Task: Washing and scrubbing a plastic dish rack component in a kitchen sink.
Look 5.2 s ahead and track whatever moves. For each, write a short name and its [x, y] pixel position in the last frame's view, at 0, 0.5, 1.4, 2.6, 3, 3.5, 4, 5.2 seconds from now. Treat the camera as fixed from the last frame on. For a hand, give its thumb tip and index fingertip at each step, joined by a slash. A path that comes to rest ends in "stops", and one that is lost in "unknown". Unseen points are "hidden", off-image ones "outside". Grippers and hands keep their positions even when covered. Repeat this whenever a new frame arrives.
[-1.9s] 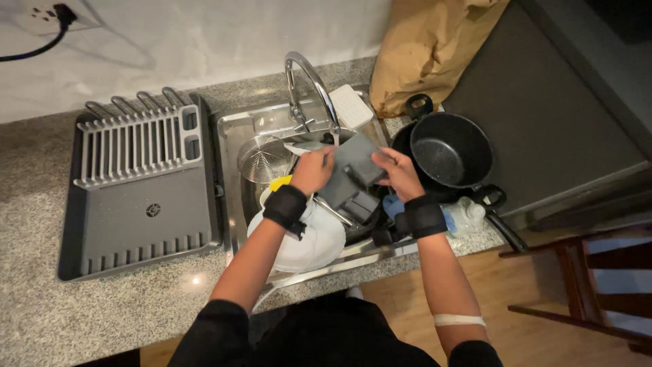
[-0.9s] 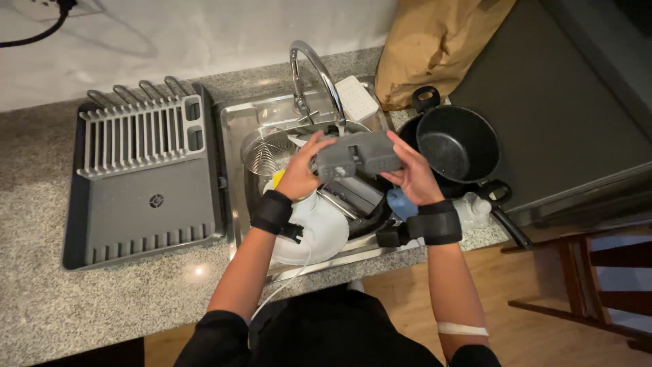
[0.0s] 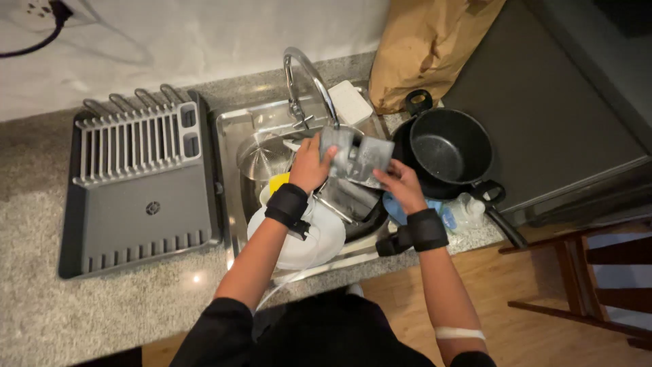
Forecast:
gray plastic two-compartment utensil holder: [356, 157] [336, 148] [351, 151] [379, 155] [340, 154] [331, 142] [335, 133] [336, 134]
left hand: [334, 149]/[319, 132] [322, 142]/[295, 122] [333, 146]/[309, 120] [352, 151]/[339, 135] [316, 159]/[302, 145] [307, 149]/[291, 134] [315, 140]/[297, 125] [316, 146]/[298, 127]
right hand: [377, 171]/[377, 162] [353, 174]/[368, 138] [369, 161]/[376, 145] [402, 169]/[407, 154] [367, 160]/[367, 145] [358, 149]/[360, 129] [365, 138]/[370, 121] [368, 141]/[376, 119]

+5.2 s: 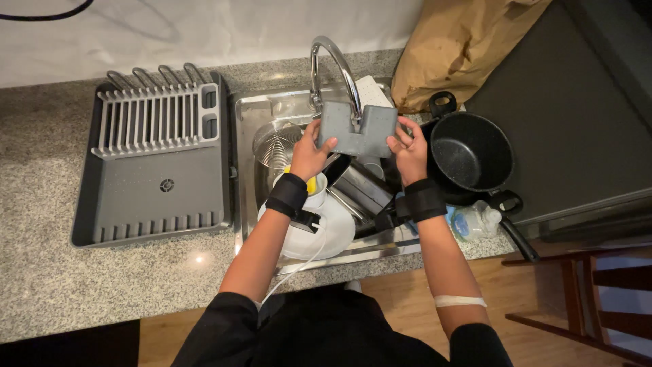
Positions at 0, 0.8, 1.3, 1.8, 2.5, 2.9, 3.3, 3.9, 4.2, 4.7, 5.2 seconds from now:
gray plastic two-compartment utensil holder: [357, 129] [358, 146] [360, 154] [395, 164] [363, 156] [337, 153] [325, 160] [339, 156] [357, 159] [363, 174] [372, 168]
left hand: [335, 140]/[319, 119] [327, 159]/[322, 125] [336, 143]/[322, 126] [372, 145]/[364, 124] [338, 151]/[327, 131] [313, 157]/[298, 135] [311, 168]/[290, 146] [323, 169]/[308, 142] [327, 160]/[321, 132] [351, 158]/[327, 138] [364, 162]/[357, 143]
right hand: [388, 140]/[399, 119] [381, 168]/[387, 138] [384, 167]/[392, 160] [415, 182]/[426, 169] [392, 164]/[398, 153] [366, 151]/[373, 138] [351, 152]/[354, 141] [366, 157]/[373, 141] [380, 172]/[390, 152] [382, 209]/[384, 181] [379, 199]/[380, 174]

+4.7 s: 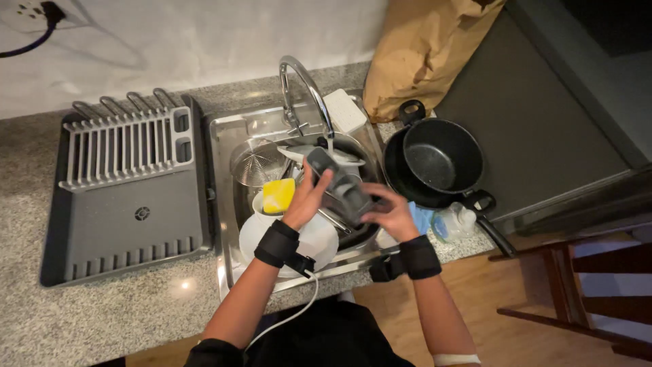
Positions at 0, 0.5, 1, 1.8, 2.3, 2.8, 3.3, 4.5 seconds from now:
gray plastic two-compartment utensil holder: [341, 188] [350, 181] [342, 179] [373, 173] [359, 173] [315, 167] [319, 164] [369, 162]
left hand: [328, 173]/[304, 155] [341, 176]/[334, 157] [327, 186]/[320, 158] [347, 166]/[347, 142] [329, 168]/[329, 143] [288, 174]/[274, 148] [291, 169]/[280, 151] [348, 157]/[334, 137]
right hand: [363, 220]/[363, 192] [359, 211]/[358, 186] [375, 188]/[390, 166] [392, 199]/[406, 179] [383, 195]/[392, 176] [343, 177]/[347, 158] [345, 176]/[349, 160] [393, 179]/[391, 179]

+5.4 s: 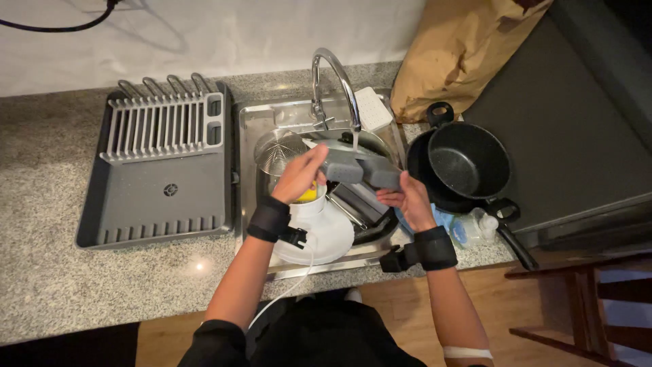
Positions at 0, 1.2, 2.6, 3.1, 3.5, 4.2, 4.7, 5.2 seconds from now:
gray plastic two-compartment utensil holder: [361, 169] [335, 159] [380, 160] [366, 158] [373, 157] [385, 159] [346, 155] [328, 157]
left hand: [323, 150]/[325, 148] [315, 174]/[287, 189] [355, 141]/[349, 127] [341, 143]/[334, 127] [349, 142]/[341, 127] [359, 141]/[350, 126] [317, 149]/[309, 134] [301, 153]/[289, 139]
right hand: [406, 173]/[386, 177] [358, 155]/[362, 140] [406, 168]/[418, 152] [391, 165]/[403, 148] [399, 163]/[408, 145] [412, 164]/[422, 147] [373, 154]/[377, 138] [355, 151]/[356, 137]

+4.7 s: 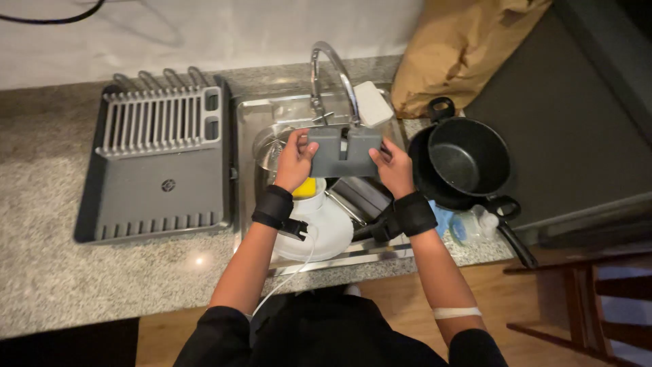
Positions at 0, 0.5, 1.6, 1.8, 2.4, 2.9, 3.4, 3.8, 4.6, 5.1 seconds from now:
gray plastic two-compartment utensil holder: [344, 152] [327, 154] [351, 166] [352, 162] [356, 156] [361, 163] [368, 168] [358, 170] [340, 173] [343, 158]
left hand: [316, 146]/[307, 131] [300, 150]/[288, 136] [309, 149]/[315, 168] [328, 169]/[311, 156] [329, 159]/[317, 151] [339, 168]/[332, 152] [341, 173]/[340, 166] [357, 197]/[334, 146] [315, 166]/[333, 152] [341, 180]/[327, 146]
right hand: [371, 151]/[376, 136] [354, 149]/[355, 134] [378, 175]/[385, 165] [377, 168]/[380, 172] [383, 157]/[378, 167] [382, 180]/[390, 168] [386, 194]/[399, 173] [367, 214]/[382, 179] [367, 176]/[370, 155] [365, 171]/[376, 149]

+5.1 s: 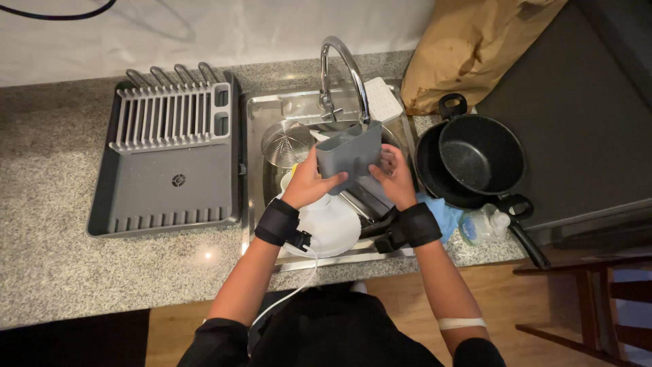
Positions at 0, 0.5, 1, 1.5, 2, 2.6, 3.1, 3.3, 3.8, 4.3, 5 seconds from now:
gray plastic two-compartment utensil holder: [348, 155] [347, 151] [347, 149] [359, 158] [385, 154] [391, 152] [375, 157] [370, 159] [336, 154] [338, 151] [391, 157]
left hand: [346, 177]/[332, 143] [339, 177]/[325, 143] [337, 173]/[325, 140] [338, 168]/[330, 138] [362, 151]/[349, 122] [369, 144]/[361, 126] [350, 148]/[347, 126] [343, 182]/[340, 139] [311, 163]/[304, 150] [315, 156]/[310, 147] [367, 138]/[361, 127]
right hand: [370, 169]/[382, 147] [372, 167]/[381, 144] [377, 164]/[382, 144] [383, 168]/[389, 155] [409, 167]/[416, 156] [415, 168]/[415, 160] [414, 159]/[413, 145] [414, 154]/[400, 150] [368, 150]/[370, 140] [368, 144]/[373, 128] [414, 170]/[431, 149]

